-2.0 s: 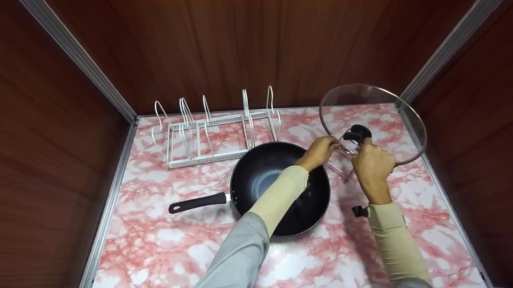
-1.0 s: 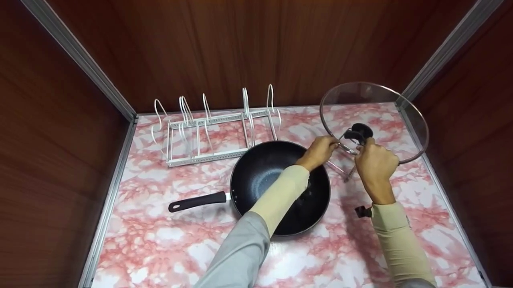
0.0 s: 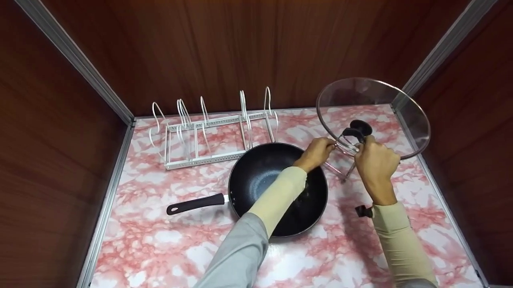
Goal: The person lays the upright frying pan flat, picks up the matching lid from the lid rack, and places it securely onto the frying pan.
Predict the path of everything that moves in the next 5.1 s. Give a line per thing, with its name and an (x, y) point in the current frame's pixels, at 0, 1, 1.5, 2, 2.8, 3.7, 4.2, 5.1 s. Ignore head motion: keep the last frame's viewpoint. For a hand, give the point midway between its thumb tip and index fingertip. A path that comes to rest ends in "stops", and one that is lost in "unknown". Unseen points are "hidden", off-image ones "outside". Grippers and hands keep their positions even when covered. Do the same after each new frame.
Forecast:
glass pan lid with black handle: (374, 119) (378, 116) (381, 113) (382, 112) (384, 111) stops
left hand: (340, 144) (340, 143) (340, 143) (340, 143) (340, 143) (340, 144) (339, 144) (328, 139)
right hand: (370, 142) (373, 139) (375, 139) (376, 139) (376, 138) (374, 138) (375, 139) (380, 138)

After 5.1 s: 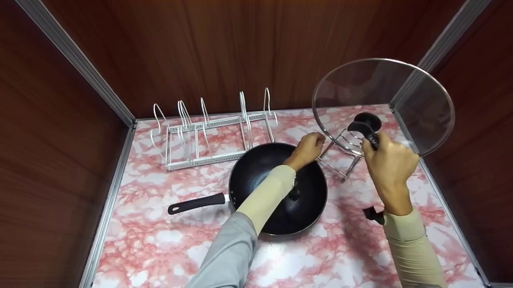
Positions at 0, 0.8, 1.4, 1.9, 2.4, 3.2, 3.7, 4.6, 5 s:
glass pan lid with black handle: (383, 110) (379, 115) (375, 120) (375, 123) (372, 125) (362, 131) (357, 133) (350, 140) (347, 143)
left hand: (327, 138) (318, 137) (314, 135) (312, 136) (311, 138) (307, 141) (297, 141) (281, 146) (274, 146)
right hand: (377, 136) (378, 138) (378, 141) (378, 141) (383, 141) (381, 140) (376, 142) (372, 147) (369, 149)

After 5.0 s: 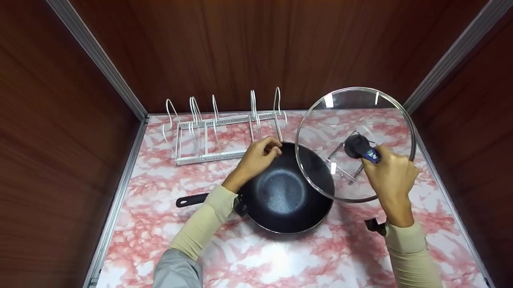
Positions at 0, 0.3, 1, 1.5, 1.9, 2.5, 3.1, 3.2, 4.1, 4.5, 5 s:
glass pan lid with black handle: (355, 145) (353, 147) (348, 151) (345, 155) (342, 156) (336, 159) (330, 163) (329, 163) (328, 165) (326, 165) (324, 166)
left hand: (283, 145) (276, 146) (262, 148) (253, 151) (249, 154) (244, 159) (241, 165) (241, 165) (238, 175) (238, 184) (234, 195)
right hand: (378, 152) (375, 153) (372, 158) (368, 159) (363, 160) (357, 161) (349, 161) (349, 162) (346, 161) stops

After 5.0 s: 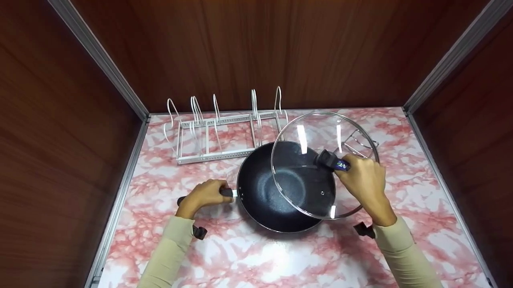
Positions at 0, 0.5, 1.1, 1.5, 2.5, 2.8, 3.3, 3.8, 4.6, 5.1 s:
glass pan lid with black handle: (325, 166) (322, 167) (318, 167) (315, 168) (307, 171) (304, 172) (301, 173) (296, 177) (291, 181) (291, 183)
right hand: (343, 162) (344, 163) (340, 166) (335, 164) (328, 166) (326, 166) (322, 167) (318, 171) (313, 174) (312, 175)

